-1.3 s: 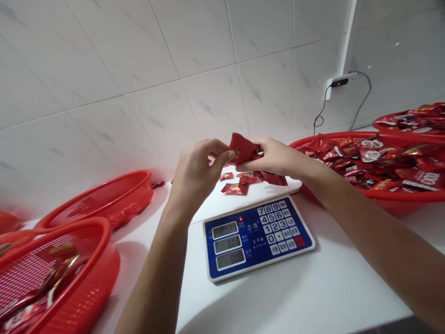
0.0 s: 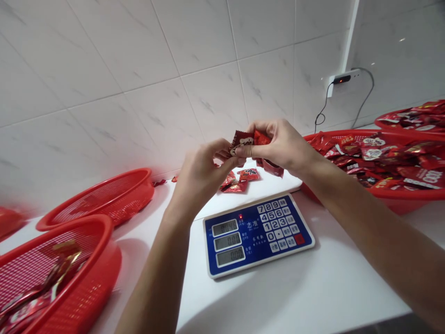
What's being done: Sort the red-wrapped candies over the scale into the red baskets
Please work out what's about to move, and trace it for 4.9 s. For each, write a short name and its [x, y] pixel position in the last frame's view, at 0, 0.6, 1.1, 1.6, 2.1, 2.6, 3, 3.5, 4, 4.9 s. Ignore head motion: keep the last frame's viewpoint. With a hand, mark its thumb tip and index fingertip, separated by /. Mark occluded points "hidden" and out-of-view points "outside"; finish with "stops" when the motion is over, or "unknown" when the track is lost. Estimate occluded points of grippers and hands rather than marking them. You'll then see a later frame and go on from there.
dark red candy with white logo: [242, 144] [248, 172] [260, 186] [260, 186] [260, 186] [260, 186] [260, 186] [260, 186] [260, 186] [246, 178]
red and yellow candy packet: [268, 161] [271, 153] [255, 151] [226, 163] [224, 190] [224, 190] [229, 183] [224, 184] [224, 184] [232, 178]
small red candy: [249, 174] [249, 174] [249, 174] [249, 174] [249, 174] [249, 174] [244, 165] [304, 81] [306, 91] hidden
left hand: [241, 156]/[243, 160] [245, 177]/[242, 188] [257, 159]/[254, 147] [216, 158]/[221, 160] [208, 149]/[209, 143] [223, 182]/[222, 165] [229, 190]/[231, 181] [211, 143]/[214, 138] [219, 150]/[219, 146] [248, 183]/[236, 161]
right hand: [230, 151]/[242, 147] [249, 119]/[251, 125] [244, 126]/[247, 131] [234, 153]/[233, 156] [245, 143]/[241, 139] [248, 162]/[243, 156] [245, 168]/[242, 164] [294, 95]/[294, 82] [297, 103]/[296, 96] [319, 121]/[321, 117]

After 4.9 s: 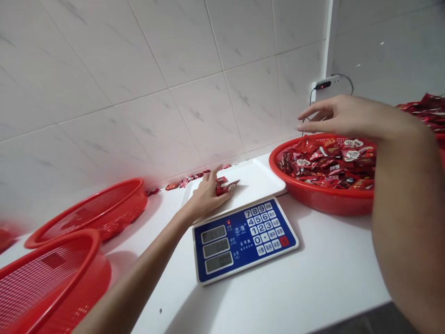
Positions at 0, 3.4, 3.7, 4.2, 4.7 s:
bunch of red candies: hidden hidden [301, 177] [309, 147] [222, 168]
left hand: [236, 190]/[224, 168] [197, 232]/[204, 227] [263, 203]/[265, 211] [196, 134]/[196, 139] [222, 172]/[223, 170]
right hand: [295, 130]/[298, 126] [307, 178]/[289, 176] [305, 191]/[294, 187] [305, 164]/[302, 154] [201, 173]/[209, 172]

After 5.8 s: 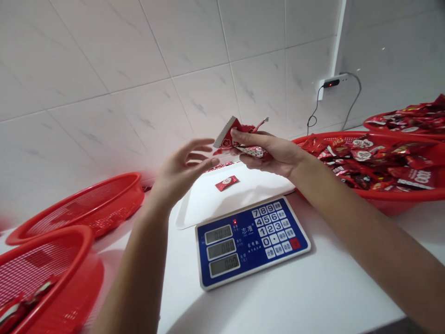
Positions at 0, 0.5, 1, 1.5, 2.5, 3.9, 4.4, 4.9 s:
red candy with round logo: hidden hidden [219, 161] [230, 178] [231, 184] stops
red candy with white ends: hidden hidden hidden hidden [233, 152] [225, 169] stops
bunch of red candies: [240, 137] [237, 146] [249, 137] [240, 154] [244, 149] hidden hidden hidden
left hand: [221, 160]/[216, 144] [210, 157]/[213, 159] [222, 165]/[220, 176] [235, 175]/[225, 185] [238, 157]/[231, 154] [237, 168]/[230, 176] [231, 166]/[228, 178] [223, 171]/[217, 180]
right hand: [224, 132]/[233, 143] [224, 136]/[230, 149] [231, 136]/[235, 141] [225, 162]/[242, 156] [223, 168]/[231, 159] [235, 173]/[228, 159] [235, 171]/[240, 163] [239, 172]/[237, 165]

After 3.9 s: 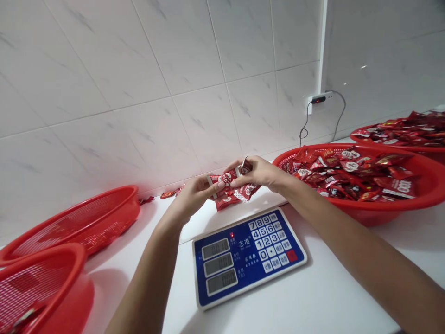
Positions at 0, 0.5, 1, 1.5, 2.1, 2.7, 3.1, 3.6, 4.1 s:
red candy with white ends: [222, 184] [223, 181] [223, 183] [206, 195] [206, 198] [205, 203] stops
dark red candy packet: [245, 168] [247, 166] [251, 168] [254, 160] [242, 163] [236, 170] [234, 177] [252, 173] [223, 174]
left hand: [234, 183]/[227, 190] [228, 182]/[225, 192] [221, 186]/[215, 194] [207, 205]/[199, 208] [238, 182]/[233, 182] [228, 178]/[220, 178] [226, 189]/[224, 189] [213, 188]/[210, 187] [229, 177]/[222, 182]
right hand: [232, 187]/[226, 174] [232, 185]/[237, 177] [236, 186]/[234, 179] [236, 174]/[232, 167] [215, 163]/[221, 165] [224, 181]/[225, 178] [235, 179]/[232, 176] [247, 185]/[249, 178] [223, 199]/[225, 188]

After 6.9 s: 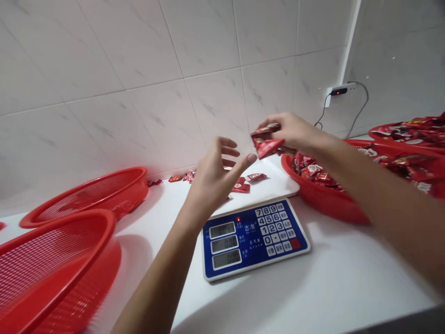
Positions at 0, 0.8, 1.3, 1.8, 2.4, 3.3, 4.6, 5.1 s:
bunch of dark red candies: [266, 141] [262, 153] [266, 152] [272, 147] [271, 147] [270, 148] [260, 158] [262, 157]
bright red candy packet: hidden [241, 167] [242, 164] [260, 178] [263, 181] stops
left hand: [256, 155]/[240, 152] [245, 179]/[235, 179] [236, 172]/[237, 169] [246, 178]/[253, 182] [279, 189]/[281, 193] [271, 172]/[275, 169] [241, 186]/[238, 191] [247, 175]/[245, 178]
right hand: [260, 142]/[255, 136] [256, 146]/[254, 145] [260, 148]/[257, 142] [266, 141]/[264, 137] [264, 140]/[262, 137] [261, 141]/[259, 140] [255, 153]/[252, 150] [258, 151]/[255, 147]

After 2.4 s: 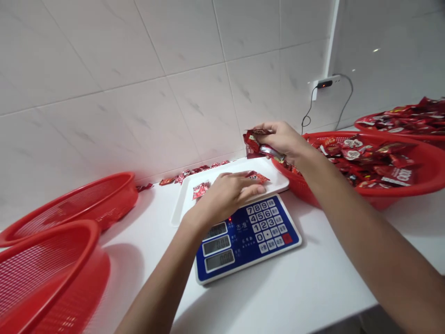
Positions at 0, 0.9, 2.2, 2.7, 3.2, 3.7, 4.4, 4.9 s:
bunch of dark red candies: [258, 144] [257, 145] [247, 155] stops
left hand: [266, 186]/[270, 189] [255, 169]/[261, 165] [230, 185]/[227, 191] [233, 173]/[232, 177] [242, 187]/[229, 202] [238, 170]/[229, 189] [212, 169]/[211, 166] [207, 188]/[202, 181]
right hand: [250, 137]/[248, 133] [247, 138]/[245, 136] [242, 150]/[239, 147] stops

